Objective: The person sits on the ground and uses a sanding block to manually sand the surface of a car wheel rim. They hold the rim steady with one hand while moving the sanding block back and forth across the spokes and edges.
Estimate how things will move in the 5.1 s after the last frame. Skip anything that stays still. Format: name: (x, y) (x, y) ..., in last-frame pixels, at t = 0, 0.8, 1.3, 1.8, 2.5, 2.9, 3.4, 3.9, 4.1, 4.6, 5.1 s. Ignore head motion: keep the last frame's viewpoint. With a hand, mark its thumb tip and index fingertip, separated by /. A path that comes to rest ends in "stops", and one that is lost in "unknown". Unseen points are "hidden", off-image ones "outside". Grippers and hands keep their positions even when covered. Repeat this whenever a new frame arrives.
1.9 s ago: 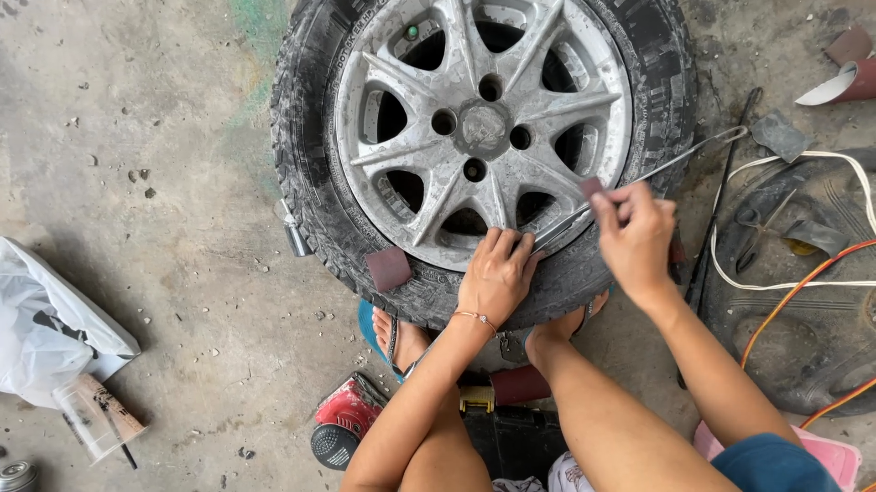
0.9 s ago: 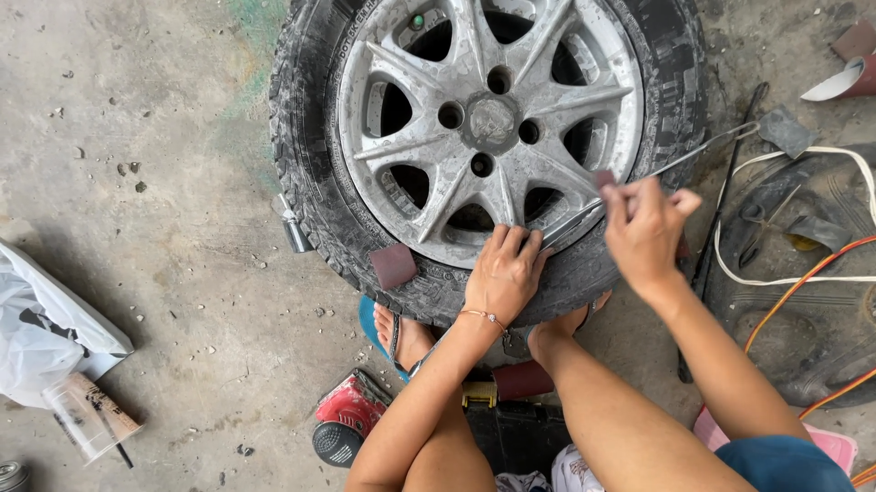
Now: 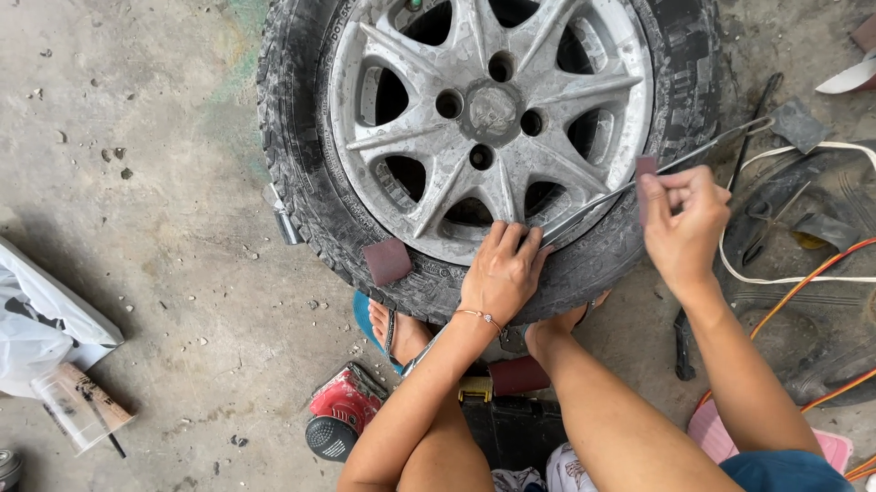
folded maroon sandpaper piece: (646, 169) (599, 188) (598, 186) (607, 181) (621, 167) (651, 142) (653, 153) (609, 173) (585, 195) (557, 221) (561, 217)
right hand: (646, 176)/(661, 190) (596, 196)/(615, 205) (592, 194)/(614, 206) (604, 187)/(619, 199) (621, 172)/(632, 185) (655, 146)/(667, 163) (652, 160)/(666, 172) (605, 182)/(626, 185) (582, 200)/(600, 208) (554, 229)/(572, 238) (558, 225)/(577, 233)

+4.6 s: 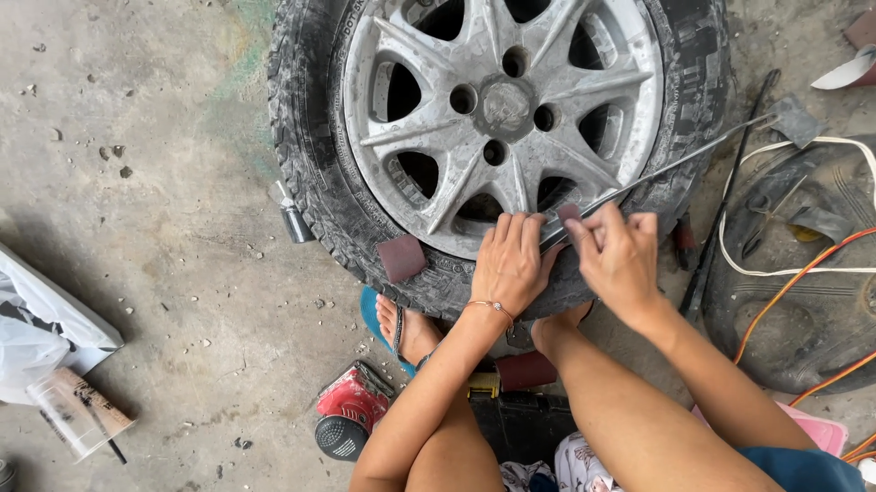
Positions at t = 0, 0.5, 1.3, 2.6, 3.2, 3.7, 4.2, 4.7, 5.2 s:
folded maroon sandpaper piece: (569, 216) (573, 212) (580, 205) (570, 270) (560, 263) (561, 251) (537, 217) (560, 232) (564, 220)
left hand: (560, 244)/(542, 221) (559, 245)/(536, 223) (558, 246)/(535, 228) (556, 241)/(543, 214) (547, 270)/(532, 242) (549, 254)/(534, 233) (508, 202)/(491, 216) (543, 215)/(539, 220) (568, 235)/(557, 205)
right hand: (567, 224)/(584, 233) (570, 220)/(589, 228) (576, 210)/(596, 221) (570, 246)/(554, 247) (563, 248)/(555, 249) (569, 245)/(569, 241) (546, 234)/(549, 214) (554, 242)/(580, 233) (554, 218)/(554, 214)

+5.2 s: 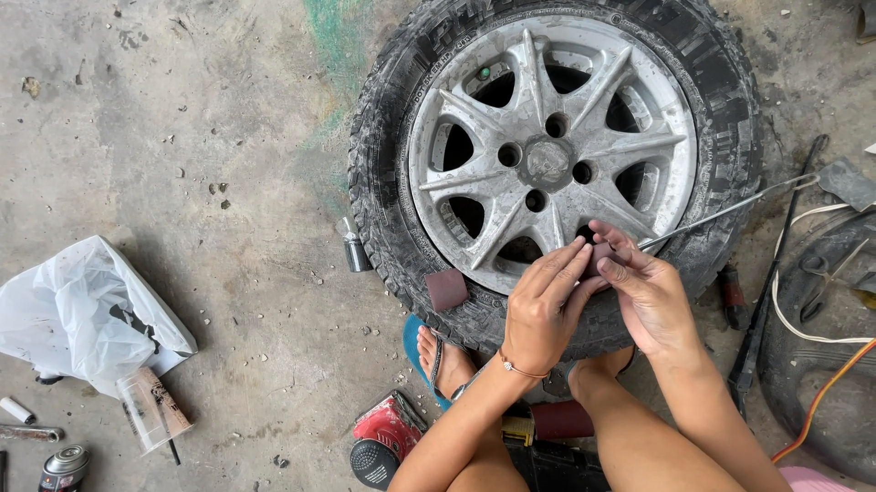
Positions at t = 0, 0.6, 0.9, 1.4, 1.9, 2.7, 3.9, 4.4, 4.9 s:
folded maroon sandpaper piece: (600, 261) (598, 266) (601, 275) (679, 251) (649, 245) (621, 273) (643, 256) (650, 259) (652, 260)
long metal wiper arm with hooked end: (646, 243) (646, 243) (646, 243) (640, 246) (635, 253) stops
left hand: (603, 274)/(592, 246) (595, 273)/(588, 256) (601, 276)/(595, 260) (600, 295)/(579, 258) (586, 297)/(578, 280) stops
right hand: (591, 260)/(591, 257) (606, 264)/(603, 248) (600, 268)/(603, 257) (674, 242)/(685, 251) (638, 234)/(654, 248) (608, 262)/(627, 276) (631, 245)/(648, 256) (637, 248)/(655, 255) (646, 243)/(655, 256)

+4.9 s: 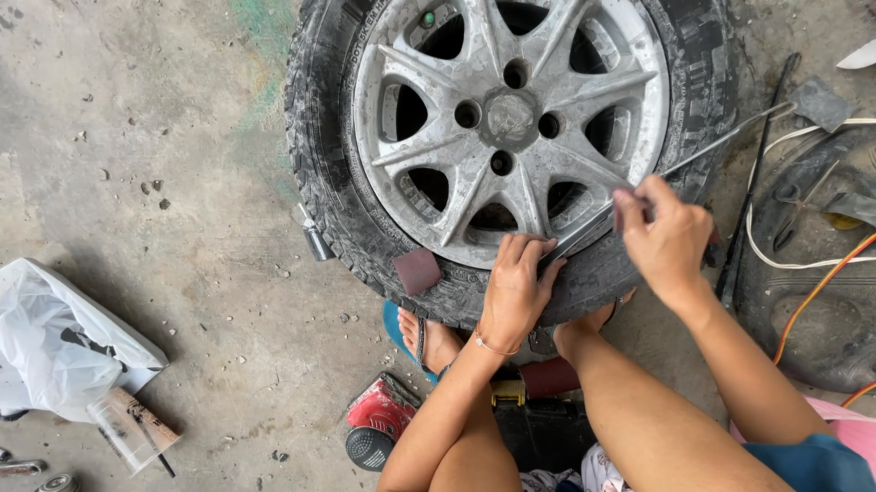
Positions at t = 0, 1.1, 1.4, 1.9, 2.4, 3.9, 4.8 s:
folded maroon sandpaper piece: (626, 212) (598, 241) (608, 225) (610, 226) (605, 239) (623, 201) (619, 205)
right hand: (618, 194)/(629, 207) (586, 229)/(605, 245) (597, 216)/(613, 226) (606, 215)/(615, 230) (596, 224)/(607, 239) (620, 182)/(627, 199) (618, 188)/(623, 205)

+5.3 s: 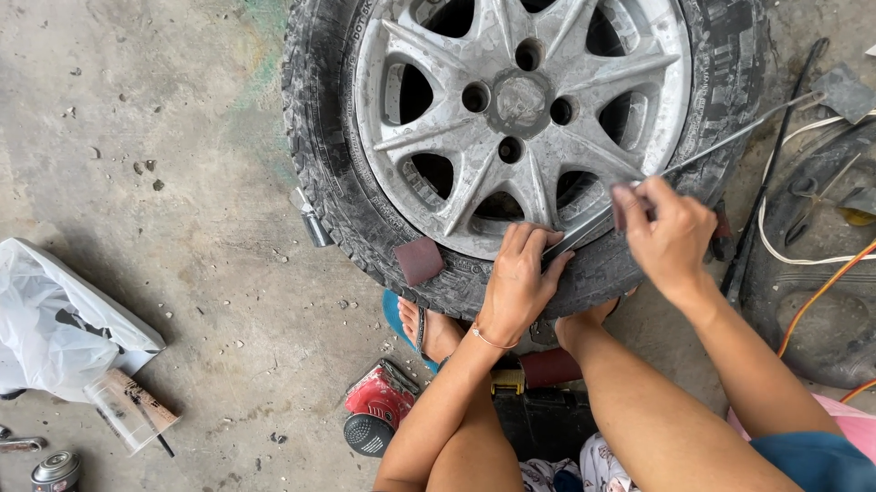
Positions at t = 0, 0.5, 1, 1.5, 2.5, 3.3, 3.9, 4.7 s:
folded maroon sandpaper piece: (626, 206) (606, 237) (615, 226) (610, 238) (629, 243) (634, 210) (639, 205) (628, 218)
left hand: (568, 256)/(556, 243) (567, 252)/(557, 243) (568, 254)/(556, 242) (591, 254)/(571, 233) (587, 260)/(576, 225) (568, 250)/(569, 225) stops
right hand: (619, 192)/(629, 208) (596, 225)/(610, 240) (610, 209)/(620, 227) (633, 222)/(607, 246) (627, 240)/(622, 230) (619, 198)/(649, 208) (625, 193)/(652, 203) (616, 201)/(634, 208)

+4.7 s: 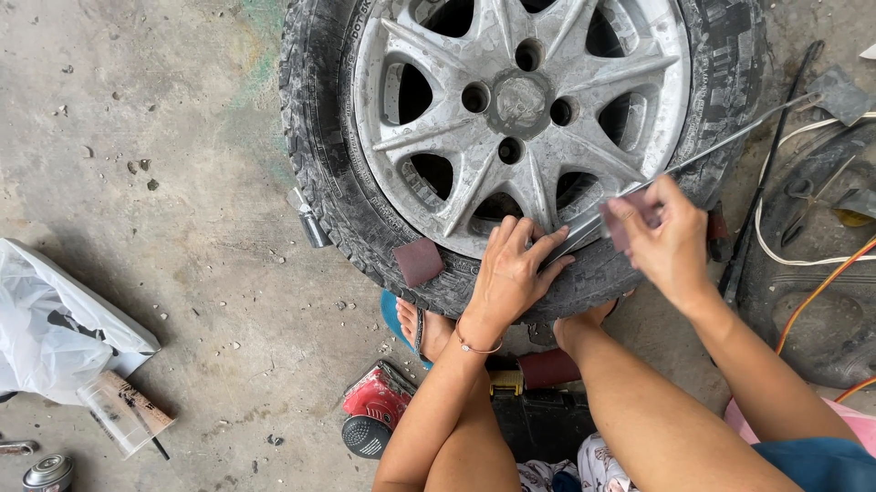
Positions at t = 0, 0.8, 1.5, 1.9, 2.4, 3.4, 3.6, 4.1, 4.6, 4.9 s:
folded maroon sandpaper piece: (627, 220) (624, 221) (645, 198) (704, 165) (600, 224) (626, 196) (617, 207) (604, 234) (614, 209) (611, 218)
right hand: (615, 203)/(634, 210) (609, 206)/(628, 213) (633, 178)/(660, 200) (691, 149)/(735, 160) (582, 218)/(626, 222) (619, 175)/(649, 205) (597, 190)/(629, 218) (594, 218)/(624, 245) (603, 187)/(629, 216) (598, 197)/(623, 229)

